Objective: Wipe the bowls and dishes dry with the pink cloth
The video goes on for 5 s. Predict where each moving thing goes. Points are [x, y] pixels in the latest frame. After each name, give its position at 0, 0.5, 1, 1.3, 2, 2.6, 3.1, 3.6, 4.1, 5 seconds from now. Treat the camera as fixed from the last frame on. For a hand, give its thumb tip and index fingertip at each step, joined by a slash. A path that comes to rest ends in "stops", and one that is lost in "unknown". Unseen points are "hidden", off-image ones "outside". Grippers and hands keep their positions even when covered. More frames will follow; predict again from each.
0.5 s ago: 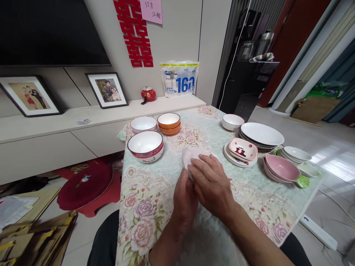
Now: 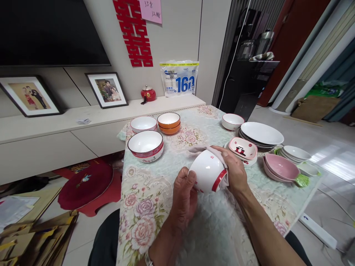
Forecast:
white bowl with red trim and pattern: [209, 171] [214, 176] [204, 175] [198, 172] [215, 175] [202, 177] [211, 175] [216, 181] [203, 177] [216, 180]
pink cloth: [217, 155] [234, 170] [204, 153] [192, 159] [196, 160] [200, 161] [224, 161] [237, 177] [203, 159] [236, 175]
left hand: [194, 170]/[193, 179] [196, 170]/[203, 171] [200, 173]/[197, 175] [200, 173]/[198, 169] [199, 172]/[206, 169] [204, 176]/[199, 176] [204, 178]/[202, 172] [205, 177]/[206, 179] [204, 176]/[199, 177] [202, 174]/[208, 173]
right hand: [222, 152]/[212, 149] [225, 150]/[221, 156] [217, 158]/[209, 153] [202, 172]/[193, 161] unknown

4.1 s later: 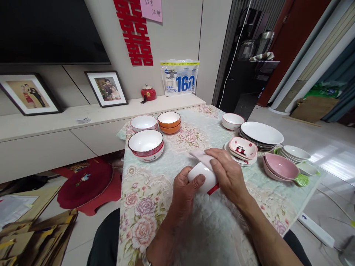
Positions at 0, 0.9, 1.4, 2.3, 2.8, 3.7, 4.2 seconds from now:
white bowl with red trim and pattern: [204, 177] [217, 179] [202, 178] [218, 181] [204, 179] [216, 173] [205, 175]
pink cloth: [204, 158] [237, 174] [201, 158] [236, 173] [201, 161] [236, 172] [207, 155]
left hand: [204, 175]/[200, 176] [203, 173]/[209, 172] [205, 174]/[202, 174] [208, 177]/[207, 178] [208, 176]/[204, 177] [199, 171]/[204, 168] [202, 172]/[200, 172]
right hand: [212, 161]/[203, 153] [225, 150]/[227, 162] [209, 163]/[201, 154] [226, 150]/[220, 156] [209, 162]/[202, 156] [228, 148]/[226, 160] [215, 157]/[207, 151]

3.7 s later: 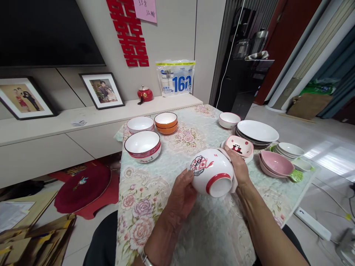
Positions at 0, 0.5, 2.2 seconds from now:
white bowl with red trim and pattern: [212, 172] [201, 175] [201, 166]
pink cloth: [231, 170] [203, 155] [196, 177]
left hand: [194, 170]/[200, 167] [198, 171]/[197, 172] [190, 165]/[194, 161]
right hand: [223, 147]/[222, 159] [210, 156]/[203, 150] [193, 183]/[194, 183]

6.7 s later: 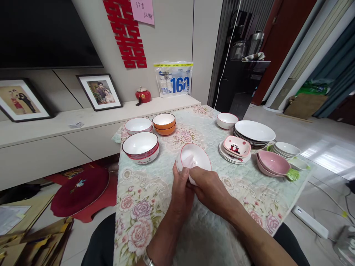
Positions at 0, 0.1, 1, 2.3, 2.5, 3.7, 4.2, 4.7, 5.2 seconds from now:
white bowl with red trim and pattern: hidden [193, 163] [191, 166] [208, 173] [208, 174] [187, 165] [189, 164] [190, 170] [204, 173]
pink cloth: [189, 163] [187, 163] [190, 167] [226, 162] [226, 159] [202, 163] [205, 164] [192, 159] [217, 154]
right hand: [192, 182]/[188, 183] [191, 182]/[185, 182] [202, 184]/[192, 188] [220, 148]/[219, 157] [218, 148]/[217, 156] [205, 167]/[200, 167] [205, 168]/[202, 171] [187, 180]/[181, 168] [216, 151]/[209, 148]

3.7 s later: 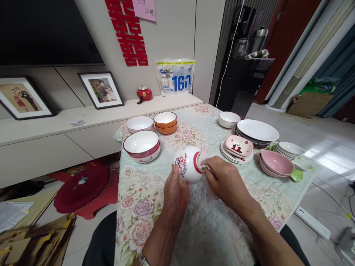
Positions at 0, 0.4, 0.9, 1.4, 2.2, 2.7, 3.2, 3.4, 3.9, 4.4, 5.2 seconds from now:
white bowl with red trim and pattern: [189, 164] [191, 164] [192, 170] [206, 173] [208, 173] [213, 176] [201, 176] [192, 175] [201, 168] [188, 165] [189, 164]
pink cloth: [204, 163] [207, 164] [193, 159] [219, 153] [226, 164] [233, 166] [210, 162] [195, 166] [219, 164] [202, 164] [198, 155]
left hand: [176, 161]/[184, 154] [178, 161]/[186, 156] [197, 172]/[198, 172] [202, 174]/[201, 179] [197, 171]/[199, 173] [197, 171]/[201, 179] [202, 175]/[198, 179] [200, 173]/[196, 176] [188, 166]/[194, 160] [178, 162]/[185, 154] [188, 166]/[194, 163]
right hand: [207, 167]/[202, 167] [207, 168]/[203, 170] [188, 180]/[182, 167] [218, 151]/[211, 147] [223, 147]/[215, 148] [222, 148]/[219, 156] [207, 162]/[200, 155] [194, 175]/[188, 162] [220, 147]/[209, 147] [208, 163]/[201, 151] [199, 172]/[191, 166]

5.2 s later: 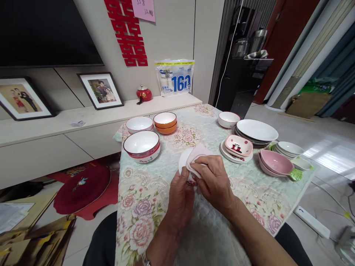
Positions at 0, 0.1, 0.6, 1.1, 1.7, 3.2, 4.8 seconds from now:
white bowl with red trim and pattern: [189, 164] [195, 168] [202, 176] [208, 173] [211, 181] [203, 160] [200, 167]
pink cloth: [197, 155] [206, 161] [208, 167] [230, 169] [230, 174] [220, 174] [202, 166]
left hand: [188, 166]/[194, 163] [195, 169]/[199, 166] [203, 175]/[202, 179] [196, 174]/[201, 169] [206, 180]/[203, 179] [187, 163]/[190, 158] [204, 174]/[191, 157]
right hand: [199, 172]/[190, 166] [206, 162]/[200, 155] [210, 162]/[202, 153] [225, 147]/[215, 152] [218, 153]/[214, 158] [209, 162]/[211, 160] [203, 176]/[196, 170]

